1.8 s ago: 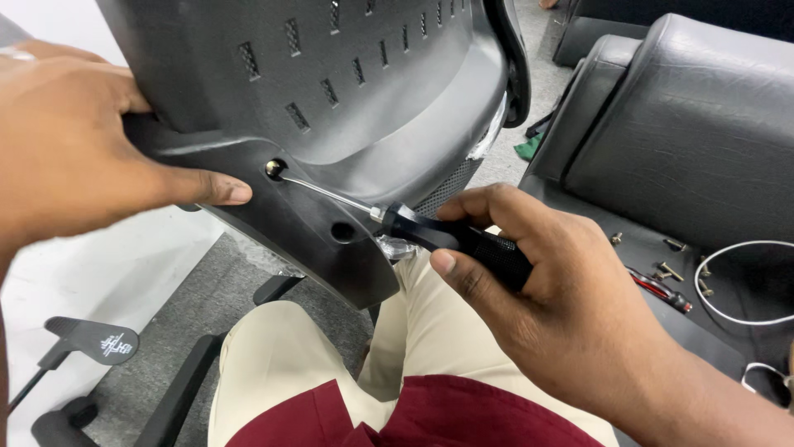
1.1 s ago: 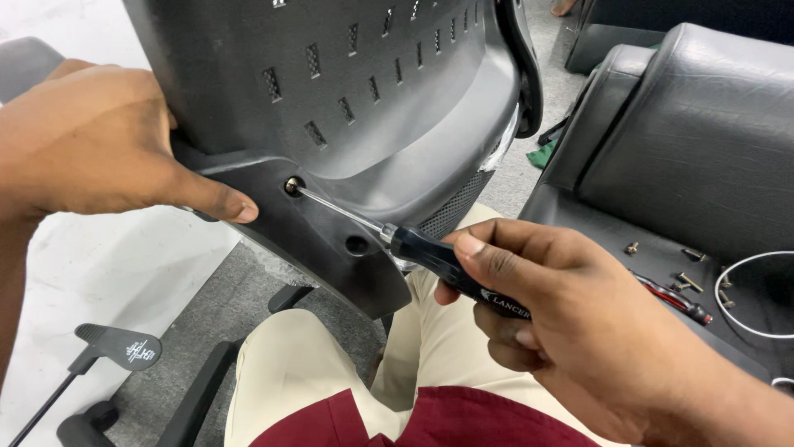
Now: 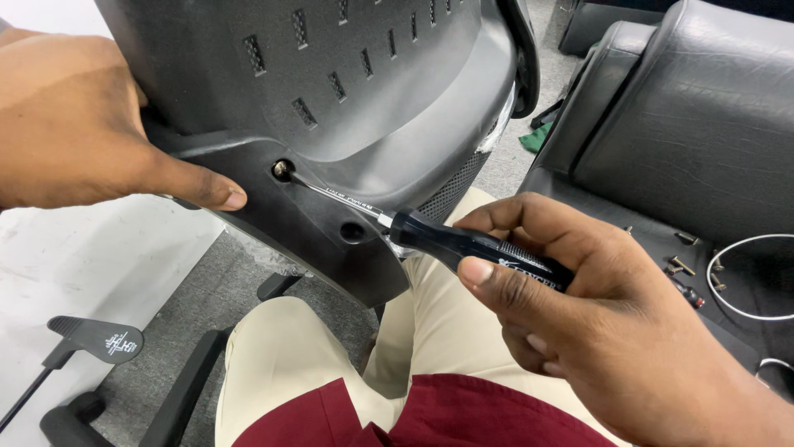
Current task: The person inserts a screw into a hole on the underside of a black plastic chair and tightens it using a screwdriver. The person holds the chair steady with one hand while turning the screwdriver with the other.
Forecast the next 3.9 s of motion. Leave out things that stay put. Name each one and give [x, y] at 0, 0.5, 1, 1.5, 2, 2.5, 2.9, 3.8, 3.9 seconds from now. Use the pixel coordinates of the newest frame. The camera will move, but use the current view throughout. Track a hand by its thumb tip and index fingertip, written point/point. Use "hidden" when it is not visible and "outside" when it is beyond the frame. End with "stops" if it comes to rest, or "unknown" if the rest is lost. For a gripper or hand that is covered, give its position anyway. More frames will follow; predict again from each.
black-handled screwdriver: [434, 238] [434, 248] [435, 246] [435, 240] [429, 224] [436, 221] [428, 219] [436, 188] [434, 214]
left hand: [224, 208]/[180, 173] [232, 208]/[197, 158] [230, 209]/[183, 161] [225, 210]/[174, 171] [230, 208]/[203, 156] [234, 204]/[215, 138] [233, 208]/[206, 141] [230, 209]/[200, 158] [230, 208]/[211, 156]
right hand: [482, 274]/[476, 250] [464, 289]/[467, 258] [470, 279]/[467, 254] [458, 261]/[484, 235] [462, 250]/[474, 224] [484, 209]/[474, 199] [493, 216]/[495, 220] [484, 207]/[500, 192] [447, 234]/[466, 213]

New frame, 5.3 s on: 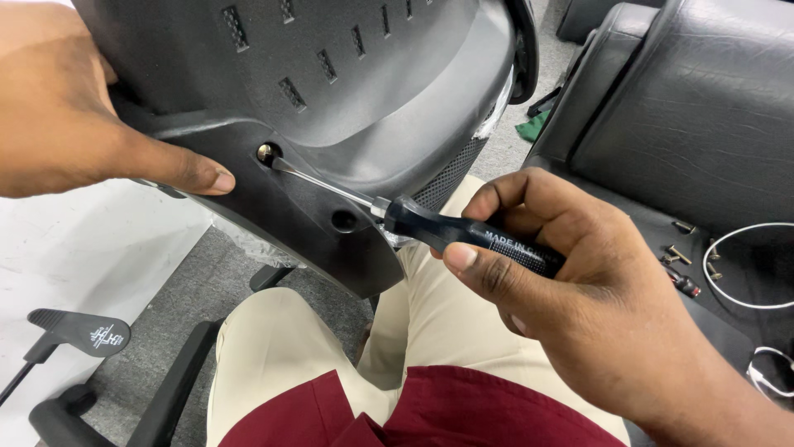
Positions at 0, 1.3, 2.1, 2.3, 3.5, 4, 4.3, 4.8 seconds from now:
left hand: [209, 194]/[181, 137] [209, 191]/[175, 129] [207, 187]/[190, 125] [209, 187]/[181, 127] [201, 189]/[172, 127] [204, 187]/[177, 122] [208, 185]/[187, 115] [205, 188]/[171, 122]
right hand: [454, 251]/[471, 227] [462, 267]/[460, 249] [448, 259]/[474, 231] [465, 244]/[473, 238] [445, 267]/[479, 206] [449, 271]/[466, 239] [444, 259]/[473, 217] [456, 259]/[495, 210]

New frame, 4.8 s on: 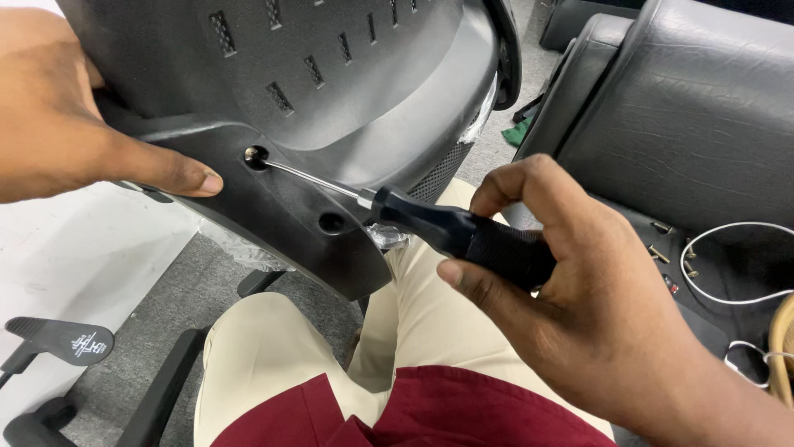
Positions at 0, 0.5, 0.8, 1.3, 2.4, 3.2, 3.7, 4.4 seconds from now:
black-handled screwdriver: [417, 217] [411, 208] [412, 216] [399, 234] [399, 247] [413, 226] [408, 238] [399, 227]
left hand: [199, 194]/[165, 130] [209, 195]/[184, 135] [200, 199]/[153, 150] [201, 197]/[161, 147] [209, 197]/[165, 143] [209, 196]/[172, 149] [199, 195]/[155, 152] [203, 201]/[150, 163]
right hand: [446, 262]/[483, 214] [479, 214]/[483, 221] [457, 244]/[472, 225] [452, 257]/[457, 266] [430, 271]/[434, 256] [439, 273]/[444, 245] [441, 273]/[447, 255] [452, 234]/[465, 213]

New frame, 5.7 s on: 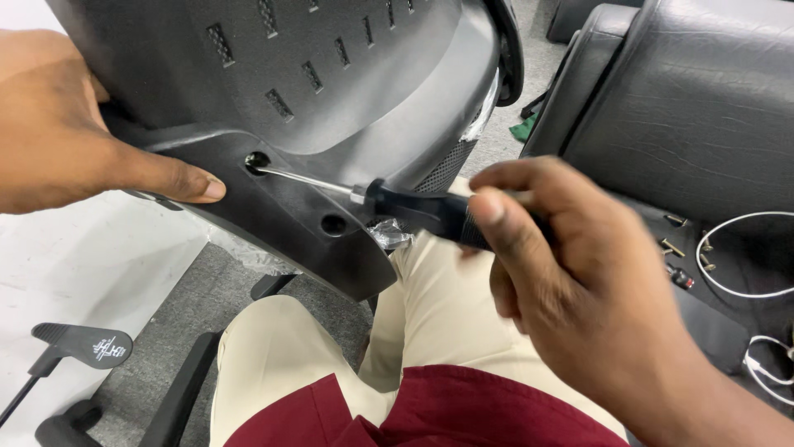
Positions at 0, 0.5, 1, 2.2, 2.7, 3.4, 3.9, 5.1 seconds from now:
black-handled screwdriver: [409, 207] [410, 222] [416, 222] [414, 233] [404, 222] [403, 231] [412, 215] [412, 231]
brass screw: [253, 161] [261, 160] [264, 160] [269, 164] [263, 160] [263, 162] [271, 163] [281, 166]
left hand: [212, 202]/[174, 164] [206, 200]/[155, 164] [215, 199]/[182, 155] [202, 202]/[200, 128] [204, 196]/[204, 116] [203, 195]/[187, 144] [201, 193]/[190, 136] [198, 189]/[192, 124]
right hand: [485, 213]/[472, 203] [479, 211]/[455, 224] [489, 198]/[477, 259] [455, 257]/[465, 246] [435, 255]/[460, 231] [431, 284]/[443, 252] [464, 205]/[435, 235] [440, 272]/[447, 240]

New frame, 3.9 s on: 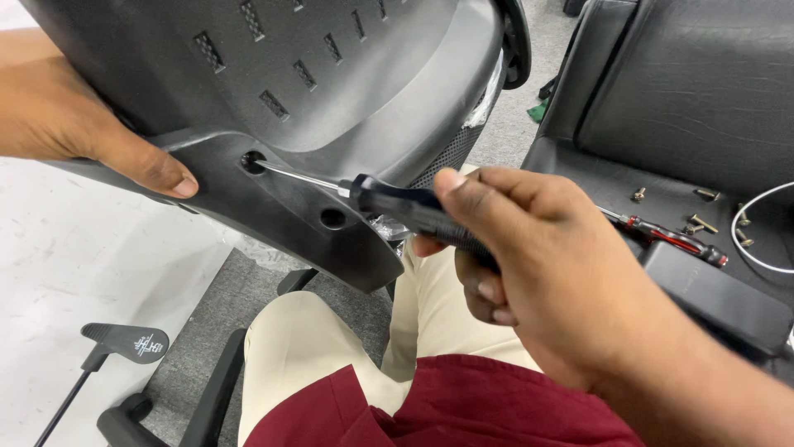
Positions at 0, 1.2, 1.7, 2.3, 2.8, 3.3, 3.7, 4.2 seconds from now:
black-handled screwdriver: [395, 204] [394, 220] [386, 226] [385, 235] [390, 225] [375, 226] [387, 234] [384, 223]
left hand: [198, 197]/[187, 143] [195, 194]/[187, 132] [192, 196]/[188, 130] [190, 199]/[189, 129] [191, 199]/[190, 125] [195, 201]/[185, 138] stops
right hand: [443, 190]/[421, 223] [422, 258]/[432, 227] [436, 234]/[430, 243] [415, 275]/[422, 256] [445, 207]/[437, 237] [408, 230]/[403, 247] [430, 256]/[419, 247] [414, 229]/[402, 249]

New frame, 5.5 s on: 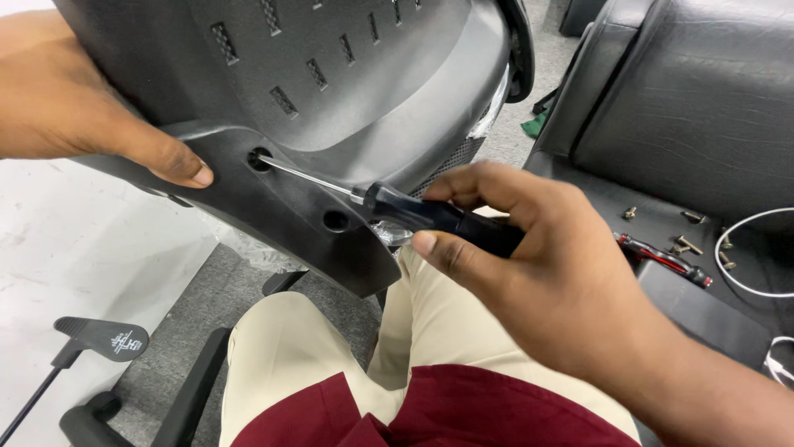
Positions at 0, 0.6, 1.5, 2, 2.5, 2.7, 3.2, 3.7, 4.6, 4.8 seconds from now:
black-handled screwdriver: [407, 211] [391, 227] [375, 225] [392, 237] [561, 237] [652, 243] [661, 219] [656, 218] [517, 148] [451, 194]
black plastic office chair: [342, 99] [339, 92] [336, 88] [347, 94] [317, 109] [317, 109] [317, 109] [317, 109] [305, 94] [305, 88]
brass screw: [689, 245] [689, 245] [689, 245] [689, 245] [689, 245] [689, 245] hidden hidden [458, 196] [394, 207]
left hand: [196, 190]/[193, 124] [195, 175]/[189, 83] [195, 176]/[189, 100] [199, 172]/[168, 119] [445, 217]/[445, 184] [595, 220]/[594, 192] [622, 249]/[615, 237] [540, 205]/[539, 193] [225, 161]/[233, 163] [251, 175]/[241, 164]
right hand: [428, 247]/[432, 211] [428, 211]/[410, 246] [411, 215]/[394, 247] [433, 224]/[417, 255] [557, 258]/[541, 246] [614, 248]/[617, 262] [652, 230]/[662, 224] [656, 241]/[671, 237] [480, 170]/[475, 170] [416, 184]/[410, 184]

